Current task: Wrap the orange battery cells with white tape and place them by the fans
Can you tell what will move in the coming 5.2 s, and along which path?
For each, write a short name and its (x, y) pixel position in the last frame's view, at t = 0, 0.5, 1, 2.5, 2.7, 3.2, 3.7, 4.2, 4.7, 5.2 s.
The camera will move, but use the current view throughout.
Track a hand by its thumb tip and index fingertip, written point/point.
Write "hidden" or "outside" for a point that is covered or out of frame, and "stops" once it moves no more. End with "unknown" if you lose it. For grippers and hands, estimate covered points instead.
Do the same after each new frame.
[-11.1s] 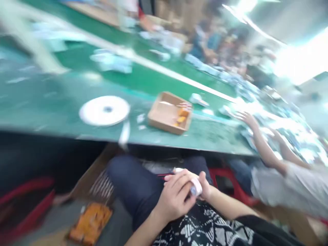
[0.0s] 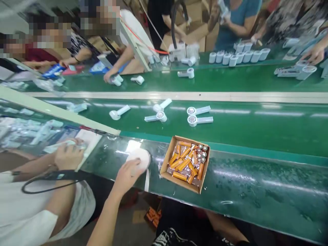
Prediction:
white tape roll: (139, 160) (135, 162) (133, 172) (158, 177) (154, 183) (130, 172) stops
orange battery cell: hidden hidden hidden (197, 173) (194, 172) (260, 158) (254, 149) (241, 134) (252, 135) (264, 136)
pale blue fan housing: (198, 121) (198, 121) (198, 121) (198, 121) (198, 121) (198, 121) (224, 130) (227, 133) (233, 132) (256, 131)
left hand: (140, 168)/(140, 162) (138, 174)/(136, 164) (139, 183)/(134, 174) (153, 192)/(162, 182) (165, 195)/(163, 182) (153, 163)/(153, 155) (220, 128)/(220, 130) (222, 133)/(223, 134) (228, 121)/(230, 120) (130, 185)/(132, 173)

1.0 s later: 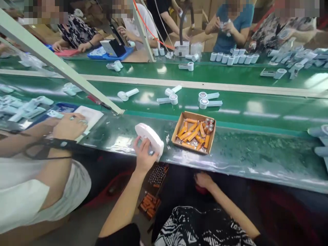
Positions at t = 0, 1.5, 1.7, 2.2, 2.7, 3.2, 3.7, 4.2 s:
white tape roll: (149, 139) (179, 135) (177, 137) (145, 140) (145, 140) (145, 140) (145, 140) (142, 142)
orange battery cell: hidden (209, 137) (207, 136) (257, 130) (252, 125) (240, 117) (249, 117) (259, 118)
pale blue fan housing: (209, 104) (209, 104) (209, 104) (209, 104) (227, 111) (228, 116) (233, 114) (252, 114)
left hand: (153, 150)/(150, 140) (173, 148)/(183, 138) (184, 150)/(184, 138) (168, 132)/(167, 126) (224, 109)/(224, 111) (225, 114)/(225, 115) (233, 100)/(234, 100) (143, 154)/(143, 145)

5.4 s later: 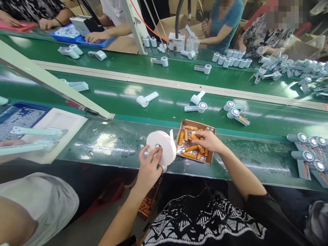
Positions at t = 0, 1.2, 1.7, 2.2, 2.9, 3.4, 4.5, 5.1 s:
white tape roll: (161, 148) (175, 149) (145, 152) stops
orange battery cell: (195, 137) (205, 141) (269, 141) (274, 147) (253, 122) (242, 121) (232, 154) (246, 164)
pale blue fan housing: (233, 107) (233, 107) (233, 107) (253, 106) (237, 119) (240, 119) (232, 151) (238, 158)
left hand: (156, 162)/(164, 149) (183, 159)/(182, 151) (159, 149)/(157, 140) (242, 109)/(249, 107) (230, 120)/(231, 120) (242, 117)/(240, 115) (228, 153)/(228, 151) (228, 155)/(231, 155)
right hand: (190, 143)/(188, 138) (198, 143)/(201, 135) (266, 140)/(273, 137) (273, 147)/(278, 146) (250, 122)/(250, 121) (241, 123)/(240, 121) (232, 156)/(229, 157) (244, 164)/(241, 164)

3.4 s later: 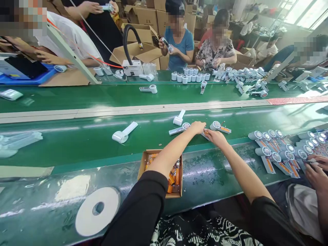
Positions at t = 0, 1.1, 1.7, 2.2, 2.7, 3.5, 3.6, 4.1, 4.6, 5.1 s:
orange battery cell: (207, 133) (204, 176) (216, 183) (211, 186) (212, 185) (214, 185) (213, 185) (212, 184) (214, 182) (243, 134)
pale blue fan housing: (203, 133) (200, 169) (207, 175) (207, 177) (208, 176) (209, 176) (208, 176) (206, 178) (206, 178) (235, 130)
pale blue fan housing: (181, 128) (181, 128) (181, 128) (181, 128) (181, 128) (181, 128) (181, 128) (181, 128) (181, 128) (214, 126)
pale blue fan housing: (179, 118) (179, 118) (179, 118) (179, 118) (179, 118) (179, 118) (179, 118) (179, 118) (179, 118) (202, 117)
left hand: (204, 129)/(204, 127) (199, 172)/(200, 169) (200, 174)/(203, 172) (208, 175)/(208, 176) (211, 171)/(209, 173) (210, 168)/(209, 171) (210, 168)/(208, 171) (206, 171)/(205, 172) (205, 172)/(204, 175) (207, 134)/(207, 120)
right hand: (206, 135)/(205, 133) (202, 175)/(201, 176) (215, 181)/(212, 181) (210, 180)/(212, 182) (207, 179)/(209, 180) (212, 179)/(217, 183) (211, 179)/(217, 183) (208, 184)/(210, 183) (207, 183)/(209, 184) (232, 136)/(235, 136)

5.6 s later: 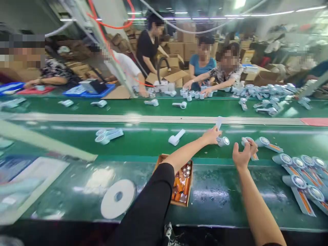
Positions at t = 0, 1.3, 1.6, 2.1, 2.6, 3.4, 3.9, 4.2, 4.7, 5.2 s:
white tape roll: (118, 198) (116, 199) (97, 194) (130, 194) (139, 193) (155, 211) (116, 210) stops
orange battery cell: hidden hidden hidden (163, 178) (163, 181) (185, 153) (202, 160) (218, 161) (185, 138) (182, 140)
pale blue fan housing: (220, 141) (102, 185) stops
pale blue fan housing: (217, 127) (95, 175) stops
pale blue fan housing: (176, 138) (176, 138) (176, 138) (176, 138) (176, 138) (176, 138) (142, 165) (162, 150) (175, 142) (179, 140)
left hand: (215, 143)/(219, 136) (116, 217)/(119, 202) (111, 208)/(105, 196) (127, 209)/(134, 196) (130, 207)/(145, 195) (154, 222)/(155, 209) (138, 170)/(140, 170) (158, 156)/(161, 154) (172, 144)/(174, 144) (180, 139)/(177, 139)
right hand: (236, 142)/(240, 138) (137, 203)/(138, 187) outside (160, 191)/(161, 184) (161, 189)/(158, 180) (181, 160)/(188, 149) (198, 168)/(208, 155) (215, 163)/(221, 153) (184, 141)/(184, 136) (182, 145)/(181, 141)

